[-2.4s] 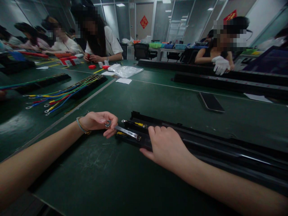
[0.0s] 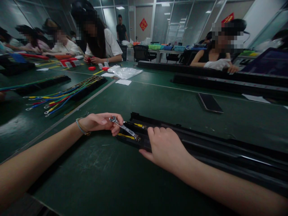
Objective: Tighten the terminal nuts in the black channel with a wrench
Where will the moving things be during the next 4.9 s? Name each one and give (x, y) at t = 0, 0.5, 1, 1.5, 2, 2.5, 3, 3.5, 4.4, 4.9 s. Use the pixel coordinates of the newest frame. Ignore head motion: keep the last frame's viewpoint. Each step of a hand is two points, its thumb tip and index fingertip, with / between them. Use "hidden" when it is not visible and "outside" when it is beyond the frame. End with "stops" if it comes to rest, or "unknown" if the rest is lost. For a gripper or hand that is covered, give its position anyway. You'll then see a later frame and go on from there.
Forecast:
left hand: (105, 124)/(121, 125) (108, 125)/(123, 125) (111, 126)/(123, 126) (114, 128)/(124, 128) (116, 129)/(124, 130) (117, 129)/(124, 130) (119, 129)/(124, 131) stops

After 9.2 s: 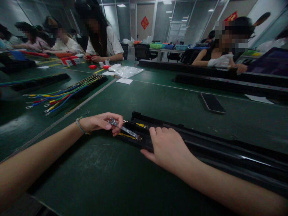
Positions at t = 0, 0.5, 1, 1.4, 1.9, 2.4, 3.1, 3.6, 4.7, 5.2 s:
left hand: (113, 129)/(120, 128) (110, 129)/(120, 130) (108, 125)/(122, 126) (107, 128)/(118, 131) (107, 125)/(123, 125) (107, 128)/(118, 132) (108, 125)/(123, 126) (111, 123)/(124, 125) (112, 123)/(123, 127) (115, 125)/(124, 128)

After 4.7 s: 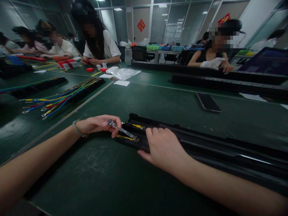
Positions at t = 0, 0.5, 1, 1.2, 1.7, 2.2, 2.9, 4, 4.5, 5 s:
left hand: (108, 125)/(120, 128) (111, 127)/(121, 130) (114, 128)/(121, 130) (116, 130)/(121, 133) (117, 130)/(121, 133) (119, 130)/(121, 132) unknown

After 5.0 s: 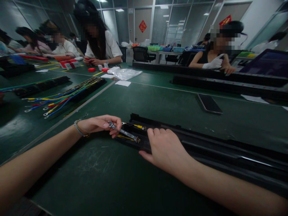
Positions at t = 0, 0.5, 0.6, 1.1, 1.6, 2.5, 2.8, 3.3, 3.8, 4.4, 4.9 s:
left hand: (110, 128)/(118, 130) (112, 128)/(119, 131) (112, 128)/(120, 131) (116, 133)/(121, 134) (117, 134)/(121, 134) (111, 130)/(120, 131) (111, 130)/(120, 131) (112, 131)/(121, 132) (115, 132)/(121, 133) (114, 131)/(121, 133) (119, 130)/(121, 133)

